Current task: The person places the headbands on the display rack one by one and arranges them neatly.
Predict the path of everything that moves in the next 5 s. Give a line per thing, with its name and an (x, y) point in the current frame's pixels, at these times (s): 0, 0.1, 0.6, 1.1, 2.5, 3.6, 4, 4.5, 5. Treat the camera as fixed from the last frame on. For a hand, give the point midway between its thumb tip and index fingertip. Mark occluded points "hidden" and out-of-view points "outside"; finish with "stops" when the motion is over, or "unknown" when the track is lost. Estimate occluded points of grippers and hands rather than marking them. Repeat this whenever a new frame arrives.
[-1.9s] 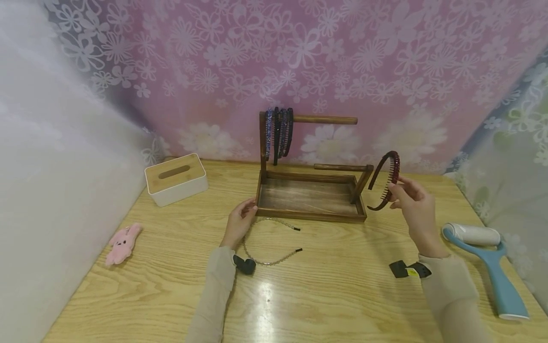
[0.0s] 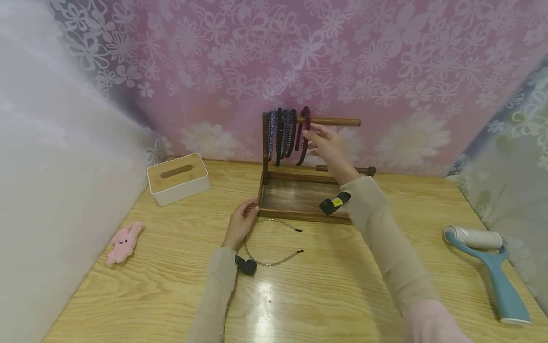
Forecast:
thin gold beaded headband: (269, 242) (269, 242) (269, 242) (269, 242) (266, 240) (297, 249) (308, 237) (339, 229) (359, 216)
right hand: (312, 128) (309, 128) (306, 136) (311, 154) (272, 262) (298, 274) (312, 264) (341, 248) (366, 236)

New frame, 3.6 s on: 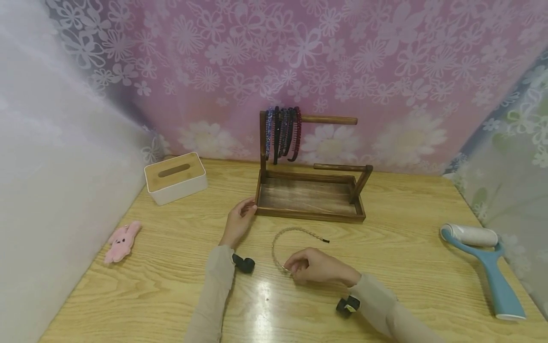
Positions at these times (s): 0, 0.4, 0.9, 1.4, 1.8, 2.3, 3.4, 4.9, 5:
thin gold beaded headband: (295, 248) (305, 235) (336, 227) (357, 214) (375, 205) (383, 178) (351, 143) (316, 136) (312, 135)
right hand: (296, 272) (310, 262) (338, 246) (363, 234) (380, 222) (387, 191) (345, 149) (319, 135) (316, 136)

